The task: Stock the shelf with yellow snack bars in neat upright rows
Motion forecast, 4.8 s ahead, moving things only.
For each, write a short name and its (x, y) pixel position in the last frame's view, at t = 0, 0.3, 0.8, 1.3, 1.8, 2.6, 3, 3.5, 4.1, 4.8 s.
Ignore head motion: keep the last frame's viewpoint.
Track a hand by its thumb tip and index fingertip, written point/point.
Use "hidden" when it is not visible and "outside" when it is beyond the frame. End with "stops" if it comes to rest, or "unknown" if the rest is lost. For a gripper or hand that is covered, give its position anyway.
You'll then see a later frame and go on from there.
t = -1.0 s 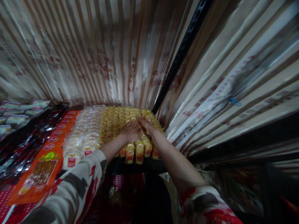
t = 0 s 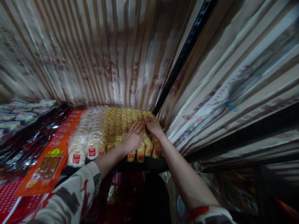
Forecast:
left hand: (144, 136)/(144, 129) (149, 171)/(150, 168) (150, 164)/(152, 157) (152, 164)/(152, 159) (160, 170)/(161, 163) (162, 166)/(166, 155) (165, 167)/(170, 155) (164, 164)/(169, 154) (161, 161)/(164, 156) (129, 157)/(138, 152)
right hand: (146, 119)/(143, 119) (150, 138)/(151, 132) (148, 137)/(148, 132) (161, 133)/(159, 130) (167, 133)/(167, 131) unknown

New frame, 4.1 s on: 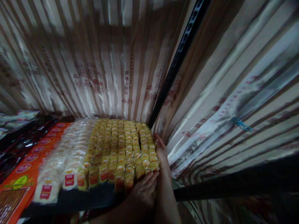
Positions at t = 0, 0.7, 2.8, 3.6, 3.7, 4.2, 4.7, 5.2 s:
left hand: (156, 191)/(160, 182) (115, 186)/(126, 179) (117, 184)/(128, 178) (117, 185)/(128, 178) (117, 185)/(128, 178) (117, 186)/(127, 178) (131, 143)/(135, 137) (141, 133)/(138, 126)
right hand: (157, 139)/(156, 135) (155, 138)/(153, 133) (150, 131)/(147, 132) (150, 132)/(147, 132) (150, 131)/(146, 132) (147, 130)/(139, 131) unknown

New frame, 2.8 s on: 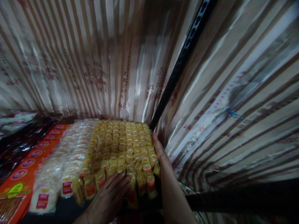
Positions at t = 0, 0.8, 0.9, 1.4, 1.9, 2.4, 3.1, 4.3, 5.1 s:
left hand: (118, 194)/(130, 187) (118, 194)/(130, 187) (118, 194)/(130, 187) (118, 195)/(129, 186) (133, 148)/(137, 141) (144, 136)/(140, 128) (148, 137)/(144, 128) (153, 135)/(150, 129) (155, 145)/(149, 136)
right hand: (153, 134)/(149, 135) (152, 135)/(149, 135) (152, 134)/(148, 134) (150, 133)/(141, 134) unknown

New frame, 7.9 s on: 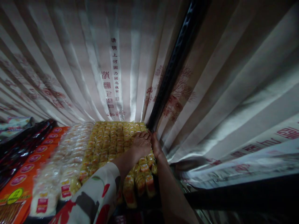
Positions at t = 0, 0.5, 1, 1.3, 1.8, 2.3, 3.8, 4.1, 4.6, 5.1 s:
row of yellow wrapped snack bars: (149, 154) (150, 155) (151, 154) (152, 156) (152, 156) (151, 157) (151, 155) (150, 153) (150, 152) (149, 148)

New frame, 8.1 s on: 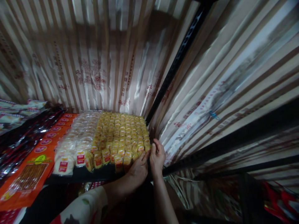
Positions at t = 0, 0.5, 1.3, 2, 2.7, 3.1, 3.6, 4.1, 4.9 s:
left hand: (146, 165)/(148, 160) (147, 166)/(149, 160) (144, 174)/(148, 166) (142, 161)/(142, 153) (140, 153)/(141, 150) (142, 150)/(143, 150) (141, 151)/(141, 151) (144, 164)/(145, 162) (143, 168)/(145, 161)
right hand: (155, 144)/(154, 139) (150, 159)/(148, 152) (149, 159)/(149, 151) (149, 159)/(149, 151) (150, 159)/(150, 152) (144, 159)/(149, 151) (142, 158)/(149, 151) (145, 159)/(149, 151) (151, 159)/(151, 152)

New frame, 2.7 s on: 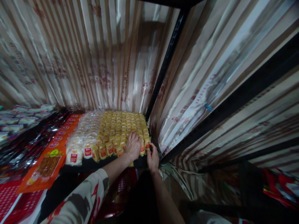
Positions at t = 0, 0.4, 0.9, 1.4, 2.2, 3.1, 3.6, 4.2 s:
left hand: (140, 144)/(141, 141) (142, 142)/(142, 141) (141, 143)/(141, 142) (144, 153)/(144, 152) (143, 157)/(145, 152) (141, 144)/(142, 147) (141, 144)/(143, 149) (152, 140)/(150, 134)
right hand: (149, 149)/(149, 143) (144, 150)/(149, 143) (142, 149)/(148, 143) (145, 150)/(148, 143) (150, 149)/(150, 143) (144, 145)/(152, 138) (143, 145)/(152, 137) (141, 146)/(151, 138)

